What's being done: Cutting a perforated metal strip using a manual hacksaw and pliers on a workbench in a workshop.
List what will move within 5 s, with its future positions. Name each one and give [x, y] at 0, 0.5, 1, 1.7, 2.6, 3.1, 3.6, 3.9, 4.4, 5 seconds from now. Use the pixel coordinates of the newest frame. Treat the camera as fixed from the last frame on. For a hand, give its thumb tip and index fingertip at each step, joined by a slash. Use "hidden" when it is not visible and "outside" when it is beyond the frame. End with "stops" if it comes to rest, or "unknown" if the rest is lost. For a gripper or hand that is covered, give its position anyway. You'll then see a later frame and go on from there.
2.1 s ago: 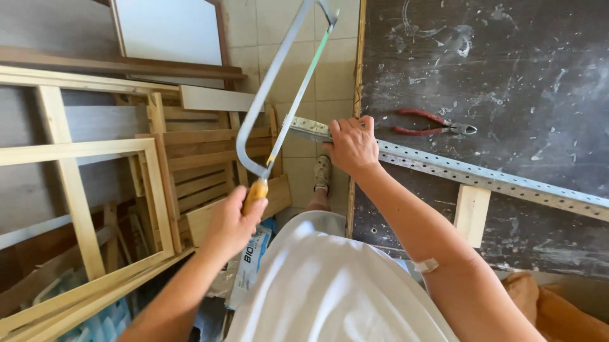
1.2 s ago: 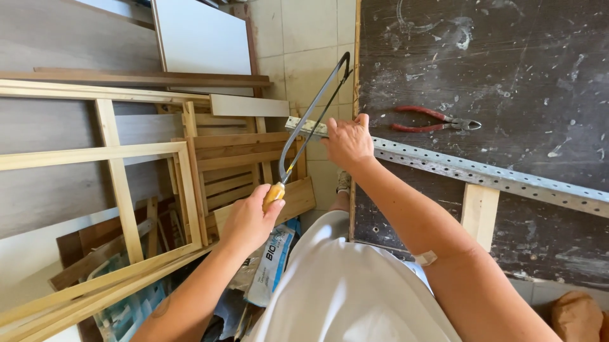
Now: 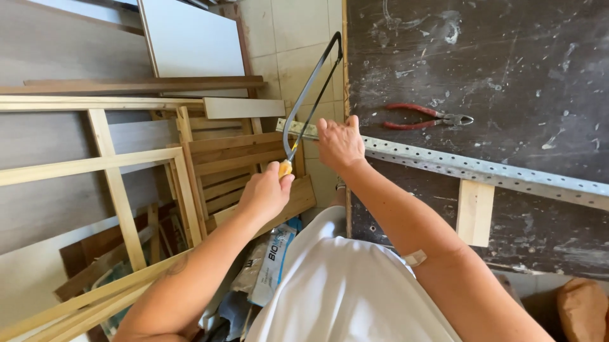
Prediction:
left hand: [293, 178]/[281, 174] [312, 150]/[303, 149] [279, 193]/[271, 187] [289, 197]/[276, 199] [300, 175]/[287, 177] [296, 178]/[283, 179] [300, 181]/[284, 183] [297, 188]/[281, 188] [301, 180]/[285, 180] [296, 185]/[281, 186]

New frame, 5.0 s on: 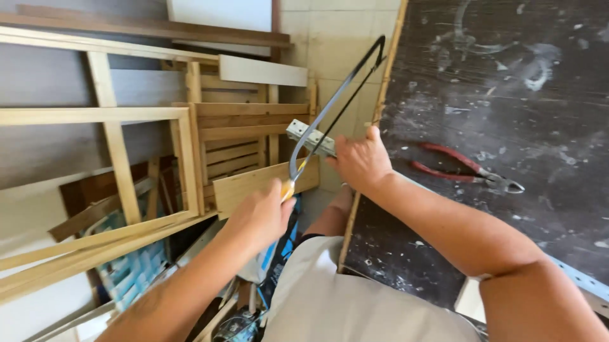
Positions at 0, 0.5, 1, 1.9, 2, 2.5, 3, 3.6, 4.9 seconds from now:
left hand: [294, 204]/[278, 198] [302, 193]/[285, 186] [289, 214]/[273, 207] [292, 206]/[272, 196] [281, 220]/[265, 204] [301, 197]/[284, 192] [284, 213]/[266, 204] [306, 185]/[288, 178] [433, 112]/[431, 95]

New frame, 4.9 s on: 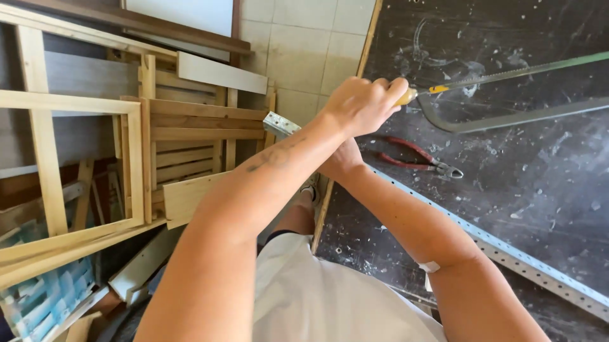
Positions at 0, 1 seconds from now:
left hand: [396, 107]/[396, 92] [303, 132]/[292, 127]
right hand: [308, 153]/[315, 139] [309, 151]/[331, 145]

